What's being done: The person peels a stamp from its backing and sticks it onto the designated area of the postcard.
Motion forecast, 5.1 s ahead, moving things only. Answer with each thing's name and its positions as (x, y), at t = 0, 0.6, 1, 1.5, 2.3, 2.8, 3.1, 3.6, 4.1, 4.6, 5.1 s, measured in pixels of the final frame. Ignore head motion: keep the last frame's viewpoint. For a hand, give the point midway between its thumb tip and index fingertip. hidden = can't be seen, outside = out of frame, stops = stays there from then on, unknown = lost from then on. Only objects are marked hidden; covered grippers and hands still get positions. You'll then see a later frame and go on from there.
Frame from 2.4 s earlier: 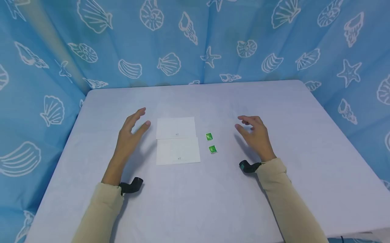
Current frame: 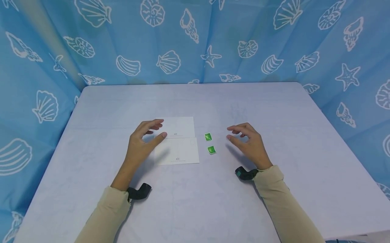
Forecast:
left hand: (168, 128) (171, 129) (173, 130) (175, 132) (177, 133) unknown
right hand: (230, 133) (228, 134) (227, 136) (226, 137) (225, 139) (224, 139) stops

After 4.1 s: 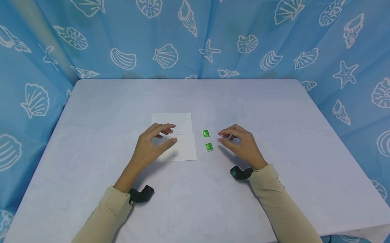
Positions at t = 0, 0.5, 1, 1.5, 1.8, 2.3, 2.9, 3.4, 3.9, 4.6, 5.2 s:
right hand: (222, 137) (221, 138) (220, 139) (219, 140) (219, 140) (218, 141) (217, 141) (216, 142) (215, 142) stops

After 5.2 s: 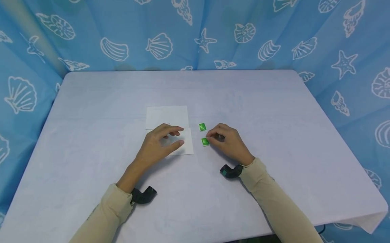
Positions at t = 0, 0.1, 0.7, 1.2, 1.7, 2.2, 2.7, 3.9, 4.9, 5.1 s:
green postage stamp: (205, 142) (205, 140) (201, 139) (200, 137) (197, 138) (191, 139) (188, 137) (186, 135) stops
right hand: (210, 138) (210, 137) (207, 135) (206, 134) (203, 134) (197, 135) (196, 134) stops

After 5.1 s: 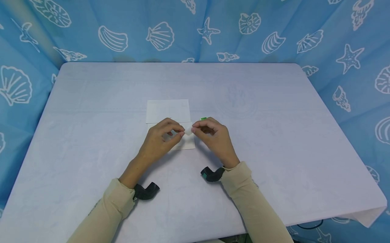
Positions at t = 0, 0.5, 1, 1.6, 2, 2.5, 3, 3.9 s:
right hand: (196, 129) (192, 133) stops

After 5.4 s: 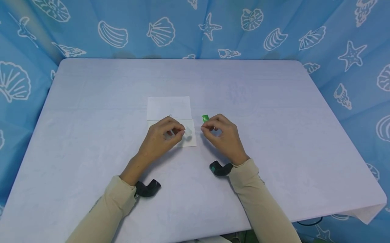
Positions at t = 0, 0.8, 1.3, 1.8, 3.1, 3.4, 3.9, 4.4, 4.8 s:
green postage stamp: (188, 132) (188, 132) (188, 131) (188, 130) (191, 124) (192, 121) (192, 120) (191, 115) (192, 111)
left hand: (187, 132) (187, 132) (186, 130) (186, 130) (179, 123) (168, 116) (156, 111) (152, 110) (152, 112)
right hand: (205, 129) (211, 127) (196, 133) (195, 131) (198, 125) (199, 123) (198, 121) (197, 117) (198, 113)

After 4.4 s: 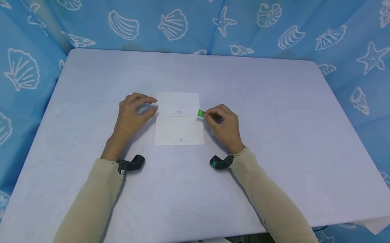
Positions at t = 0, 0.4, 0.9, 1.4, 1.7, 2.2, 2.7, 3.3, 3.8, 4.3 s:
green postage stamp: (202, 113) (203, 109) (202, 101) (199, 98) (196, 97) stops
right hand: (208, 115) (208, 111) (208, 103) (205, 100) (202, 99) stops

